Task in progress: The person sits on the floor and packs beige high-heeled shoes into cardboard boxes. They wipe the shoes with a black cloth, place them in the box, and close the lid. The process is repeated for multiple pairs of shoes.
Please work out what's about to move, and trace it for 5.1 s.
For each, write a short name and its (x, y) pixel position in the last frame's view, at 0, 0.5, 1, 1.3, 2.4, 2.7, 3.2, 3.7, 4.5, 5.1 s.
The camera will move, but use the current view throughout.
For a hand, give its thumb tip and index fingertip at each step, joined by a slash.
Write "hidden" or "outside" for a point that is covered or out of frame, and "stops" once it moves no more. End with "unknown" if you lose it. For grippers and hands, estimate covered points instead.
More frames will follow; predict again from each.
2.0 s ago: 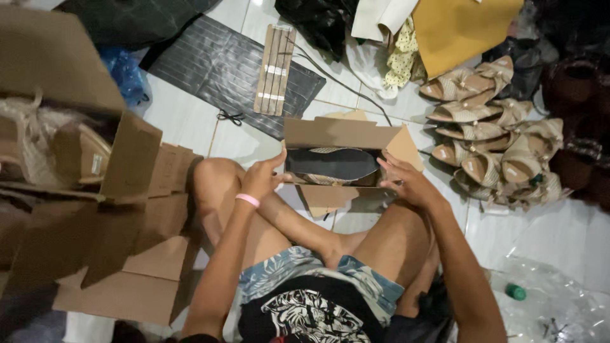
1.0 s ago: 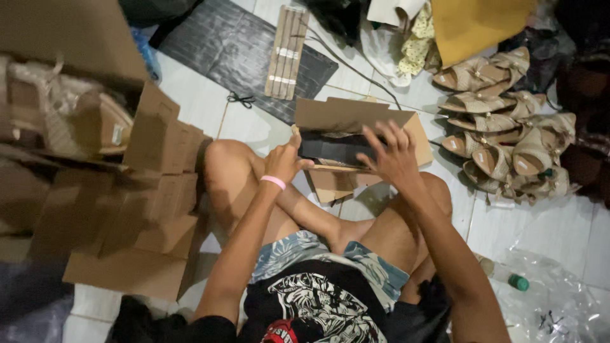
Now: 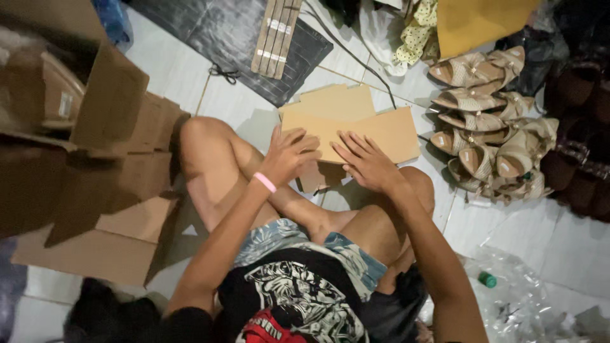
cardboard shoe box: (338, 139) (336, 132) (335, 138) (331, 135) (87, 225) (90, 213) (90, 213) (90, 213) (90, 213) hidden
cardboard shoe box: hidden hidden hidden hidden (350, 146) (350, 146) (357, 147) (367, 139) (351, 149) (362, 157)
left hand: (312, 163)/(320, 155) (308, 154)/(319, 145) (303, 162)/(314, 146) (306, 158)/(316, 145) (78, 246)/(82, 235) (59, 237)/(65, 234) (339, 173)/(349, 167) (326, 188)/(325, 147) (316, 147)/(317, 146) (318, 151)/(320, 134)
right hand: (344, 167)/(334, 142) (352, 166)/(340, 144) (361, 165)/(343, 149) (357, 164)/(342, 145) (303, 197)/(300, 189) (303, 204)/(299, 196) (329, 209)/(328, 199) (381, 164)/(385, 156) (388, 144)/(402, 134) (386, 147)/(388, 140)

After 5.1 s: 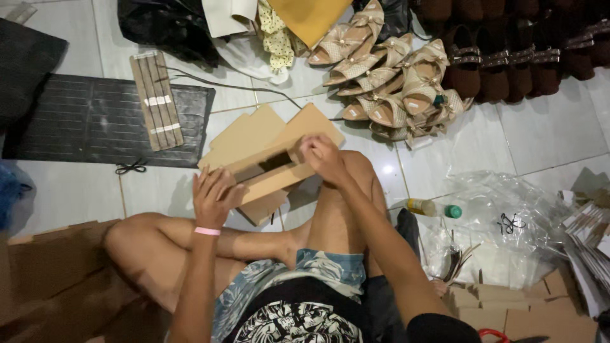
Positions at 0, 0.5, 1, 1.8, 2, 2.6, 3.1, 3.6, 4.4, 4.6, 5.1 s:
cardboard shoe box: (269, 171) (268, 172) (255, 152) stops
beige sandal with bow: (364, 24) (364, 24) (364, 24) (368, 19) outside (251, 177) (303, 196) (335, 205) (340, 203) (340, 196) (334, 172)
beige sandal with bow: (334, 48) (334, 48) (334, 48) (341, 45) (356, 33) (305, 215) (314, 268) (325, 279) (331, 273) (334, 272) (339, 249)
black cloth: (400, 262) (400, 262) (400, 262) (400, 262) (400, 262) (400, 262) (400, 283) (408, 281) (414, 276) (409, 274) (425, 257)
small bottle with green cap: (432, 209) (432, 209) (432, 209) (432, 209) (432, 209) (432, 209) (432, 209) (432, 209) (432, 209) (432, 209) (475, 224)
left hand: (241, 185)/(230, 170) (218, 164)/(214, 160) (191, 140)/(205, 150) (187, 156)/(171, 153) (183, 156)/(170, 151) (289, 200)/(282, 183) (322, 231)/(319, 213) (336, 234)/(327, 213) (340, 225)/(335, 194) (339, 219)/(335, 194) (336, 190)/(328, 170)
right hand: (295, 147)/(296, 140) (290, 159)/(296, 135) (297, 176)/(290, 145) (334, 26)/(336, 28) (340, 33)/(346, 27) (321, 237)/(320, 221) (409, 232)/(424, 229) (425, 253)/(425, 253) (439, 230)/(471, 230) (436, 205)/(460, 206) (494, 231)/(492, 236)

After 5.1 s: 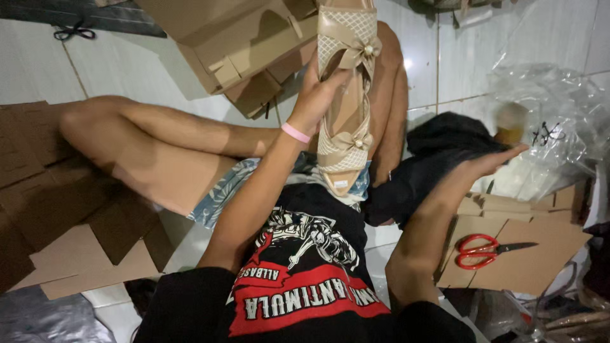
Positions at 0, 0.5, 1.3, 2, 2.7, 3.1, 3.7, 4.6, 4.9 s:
beige sandal with bow: (348, 48) (354, 54) (340, 59) (352, 57) (347, 55) (343, 57) (337, 147) (334, 158) (333, 158)
beige sandal with bow: (343, 148) (345, 149) (348, 150) (345, 156) (345, 153) (345, 153) (268, 182) (267, 198) (266, 199)
black cloth: (437, 162) (435, 155) (431, 158) (413, 176) (401, 182) (400, 181) (402, 179) stops
small bottle with green cap: (510, 129) (491, 108) (468, 102) (478, 85) stops
left hand: (348, 72)/(341, 42) (356, 78)/(339, 38) (343, 74)/(336, 53) (348, 89)/(337, 54) (344, 87)/(334, 55) (342, 88)/(329, 53) (328, 157)/(354, 111) (307, 167)/(350, 130) (303, 164)/(347, 127)
right hand: (530, 139)/(522, 144) (530, 114)/(560, 142) (483, 99)/(528, 118) (399, 176)/(413, 176) (353, 217)/(350, 208) (346, 206)/(361, 209) (411, 169)/(421, 164) (376, 166)/(386, 164) (373, 181)/(386, 181)

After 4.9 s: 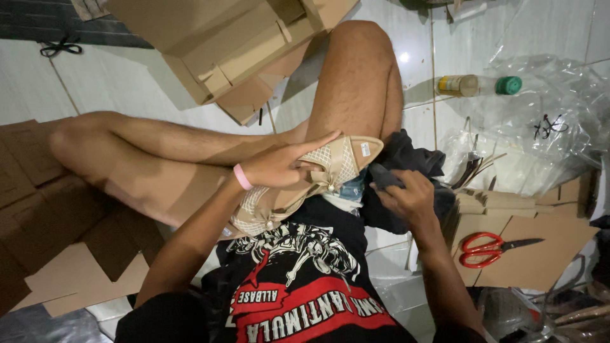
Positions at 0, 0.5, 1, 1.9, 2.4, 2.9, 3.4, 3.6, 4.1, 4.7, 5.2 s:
beige sandal with bow: (329, 164) (333, 157) (247, 52) (134, 106) (212, 21) (238, 29) (215, 89) (218, 73) (231, 75) (254, 81) (287, 101)
beige sandal with bow: (262, 210) (265, 208) (297, 154) (283, 152) (316, 104) (317, 101) (343, 114) (394, 99) (419, 93) (438, 71) (386, 71)
black cloth: (402, 181) (386, 185) (362, 219) stops
left hand: (298, 171)/(341, 131) (306, 167)/(332, 123) (260, 98)/(242, 67) (103, 135)/(147, 75) (245, 138)/(190, 58) (245, 146)/(187, 53) (157, 97)/(124, 52) (139, 98)/(114, 64) (161, 107)/(136, 72) (177, 115)/(152, 81) (212, 126)/(196, 92)
right hand: (372, 184)/(385, 184) (387, 186)/(397, 178) (407, 160)/(418, 146) (314, 145)/(308, 130) (330, 118)/(312, 119) (327, 112)/(315, 110) (392, 115)/(382, 84) (441, 108)/(443, 86) (445, 113)/(441, 100) (457, 108)/(470, 86) (410, 121)/(402, 106)

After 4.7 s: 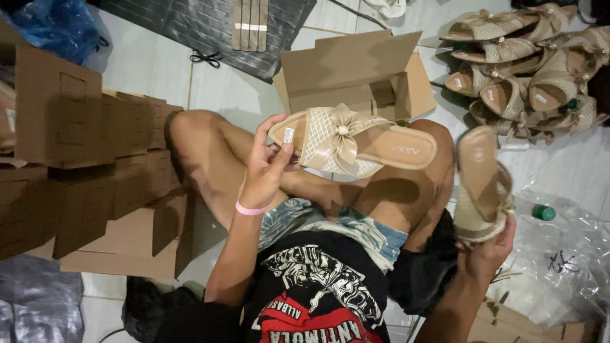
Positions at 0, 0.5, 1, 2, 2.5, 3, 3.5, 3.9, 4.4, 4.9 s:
cardboard shoe box: (348, 81) (348, 81) (348, 81) (348, 81) (348, 81) (346, 83) (341, 105) (346, 103) stops
beige sandal with bow: (351, 143) (366, 166) (384, 194) (372, 185) (332, 103) (348, 103) (326, 124) (340, 119) stops
beige sandal with bow: (481, 186) (438, 171) (415, 165) (415, 165) (392, 170) (407, 179) (400, 164) (372, 175) stops
left hand: (292, 146)/(282, 117) (309, 163)/(305, 135) (330, 186)/(329, 158) (319, 177)/(316, 150) (302, 121)/(287, 101) (308, 135)/(313, 119) (287, 150)/(302, 130) (343, 160)/(333, 125) (345, 178)/(332, 134) (311, 161)/(321, 129)
right hand: (492, 220)/(504, 206) (448, 216)/(444, 202) (472, 236)/(523, 217) (480, 200)/(479, 192) (404, 198)/(409, 188) (436, 225)/(431, 210) (435, 217)/(431, 197) (417, 214)/(413, 197) (417, 210)/(414, 194) (421, 208)/(416, 192)

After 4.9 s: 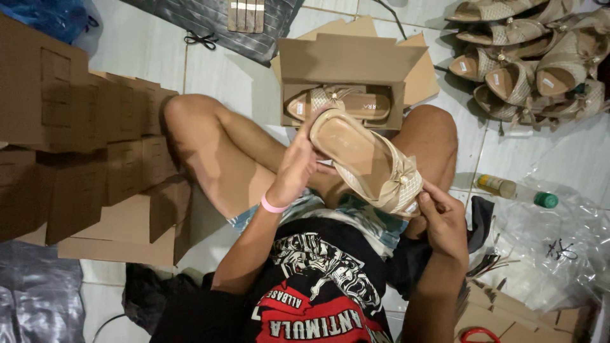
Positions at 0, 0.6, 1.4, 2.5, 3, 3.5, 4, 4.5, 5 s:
cardboard shoe box: (345, 86) (345, 86) (345, 86) (344, 83) (343, 75) (341, 73) (341, 74) (336, 74) (332, 85)
beige sandal with bow: (370, 164) (369, 164) (364, 145) (342, 102) (337, 92) (337, 92) (337, 92) (337, 92) hidden
left hand: (309, 146)/(319, 113) (310, 166)/(318, 107) (321, 146)/(333, 129) (298, 112)/(301, 95) (286, 112)/(284, 78) (296, 111)/(289, 75) (303, 112)/(287, 75) (305, 108)/(286, 65) (296, 115)/(288, 70)
right hand: (420, 195)/(416, 179) (422, 193)/(419, 179) (425, 153)/(422, 139) (392, 106)/(392, 96) (398, 120)/(402, 83) (390, 114)/(387, 82) (384, 101)/(378, 76) (325, 36)/outside (352, 120)/(338, 94)

